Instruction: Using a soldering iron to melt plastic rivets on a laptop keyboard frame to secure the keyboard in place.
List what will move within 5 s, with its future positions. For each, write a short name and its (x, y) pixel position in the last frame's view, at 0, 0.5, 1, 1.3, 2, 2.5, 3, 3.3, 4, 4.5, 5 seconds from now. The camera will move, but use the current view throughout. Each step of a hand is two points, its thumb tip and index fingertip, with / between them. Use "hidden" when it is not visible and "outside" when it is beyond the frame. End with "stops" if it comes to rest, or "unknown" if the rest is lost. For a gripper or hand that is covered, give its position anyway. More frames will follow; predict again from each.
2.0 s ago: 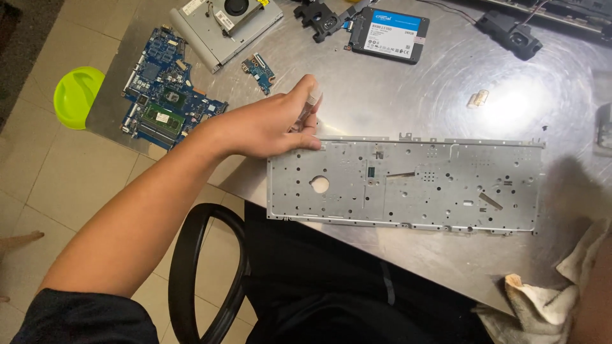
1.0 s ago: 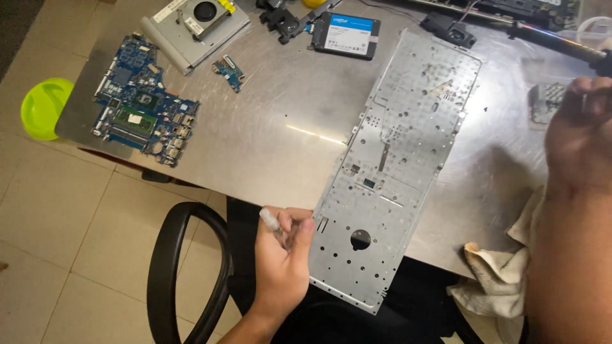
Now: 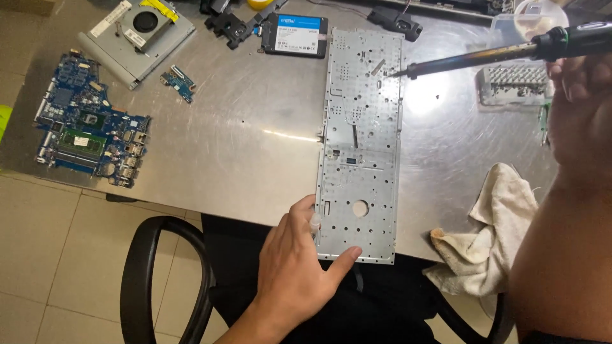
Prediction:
green and black soldering iron: (531, 51) (458, 139) (451, 152) (452, 155) (439, 158) (433, 161) (441, 158) (450, 156) (437, 156) (434, 158) (432, 159)
small clear spray bottle: (315, 225) (322, 241) (308, 252) (303, 254) (306, 254) (305, 253) (288, 247) (264, 219) (306, 191) (311, 194) (313, 191)
left hand: (359, 252)/(315, 199) (366, 278)/(315, 211) (352, 267)/(311, 243) (350, 264)/(309, 242) (347, 264)/(307, 244) (346, 262)/(306, 245) (309, 249)/(292, 246) (269, 221)/(276, 224) (315, 187)/(323, 173) stops
right hand: outside/(601, 76) (539, 93)/(519, 107) (499, 116)/(501, 135) (503, 117)/(503, 135) (488, 124)/(491, 147) (486, 126)/(486, 136) (485, 125)/(490, 145) (484, 139)/(488, 158) (503, 119)/(491, 131) stops

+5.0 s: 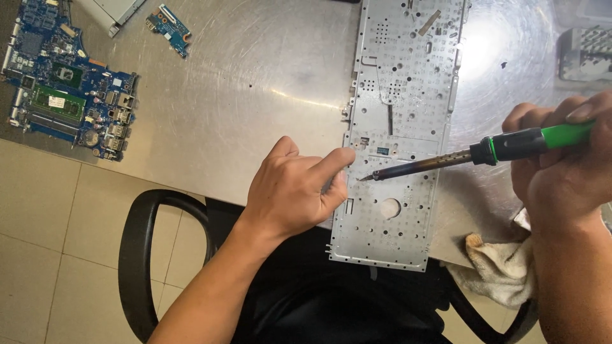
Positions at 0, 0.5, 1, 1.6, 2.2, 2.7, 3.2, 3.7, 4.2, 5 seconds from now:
green and black soldering iron: (486, 151) (485, 150) (485, 150) (483, 148) (482, 147) (483, 148) (485, 143) (487, 139) (487, 138) (484, 131)
left hand: (334, 174)/(347, 162) (337, 181)/(351, 173) (339, 187)/(354, 176) (345, 182)/(351, 155) (361, 214)/(325, 162) (357, 243)/(329, 168) stops
right hand: (606, 115)/(578, 124) outside/(578, 121) (603, 116)/(561, 151) (609, 111)/(575, 122) (604, 109)/(572, 121) (603, 109)/(568, 137) (600, 97)/(572, 113) (600, 92)/(573, 110) (598, 88)/(573, 107) (581, 73)/(574, 87)

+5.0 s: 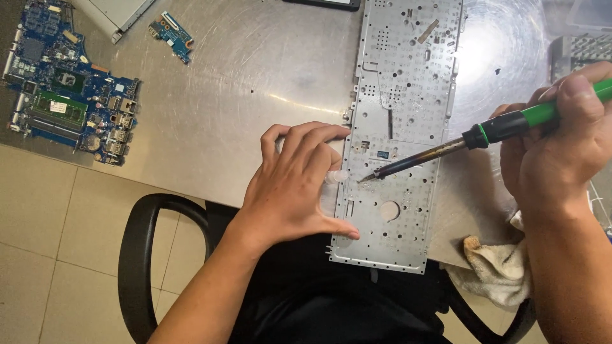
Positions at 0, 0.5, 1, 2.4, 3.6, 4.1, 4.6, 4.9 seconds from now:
green and black soldering iron: (480, 136) (481, 135) (478, 135) (477, 134) (476, 131) (473, 133) (471, 135) (493, 128)
right hand: (571, 80)/(565, 94) (571, 80)/(566, 93) (567, 83)/(564, 95) (564, 79)/(563, 94) (564, 76)/(559, 96) (562, 74)/(558, 96) (562, 75)/(557, 98) (586, 71)/(574, 91)

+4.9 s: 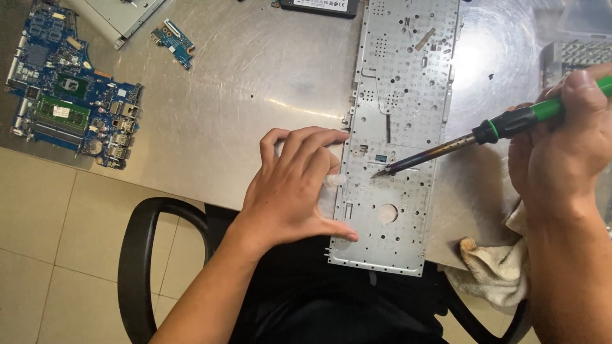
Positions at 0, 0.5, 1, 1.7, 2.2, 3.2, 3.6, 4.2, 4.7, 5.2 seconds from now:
green and black soldering iron: (488, 132) (467, 135) (467, 136) (468, 139) (459, 141) (466, 133) (458, 139) (459, 140) (458, 140) (466, 137)
right hand: (575, 77)/(564, 96) (547, 79)/(541, 99) (545, 81)/(543, 100) (547, 82)/(544, 100) (540, 82)/(536, 103) (539, 77)/(535, 99) (532, 80)/(529, 101) (536, 82)/(532, 102) (537, 81)/(533, 100) (550, 79)/(542, 102)

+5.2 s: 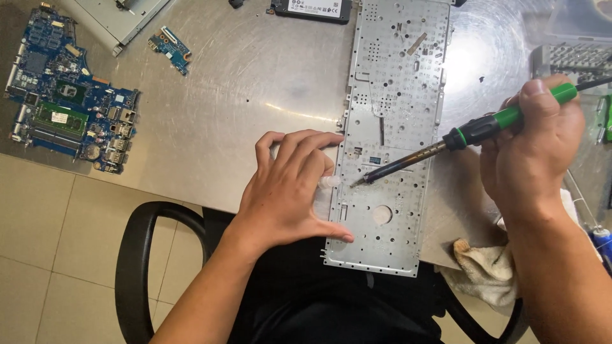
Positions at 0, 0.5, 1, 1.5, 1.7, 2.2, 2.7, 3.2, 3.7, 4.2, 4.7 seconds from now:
right hand: (538, 82)/(531, 104) (545, 77)/(543, 100) (530, 82)/(529, 100) (533, 83)/(529, 102) (539, 81)/(533, 102) (536, 82)/(535, 101) (538, 81)/(540, 98) (539, 79)/(537, 102) (535, 82)/(533, 101) (531, 80)/(531, 101) (523, 84)/(523, 103)

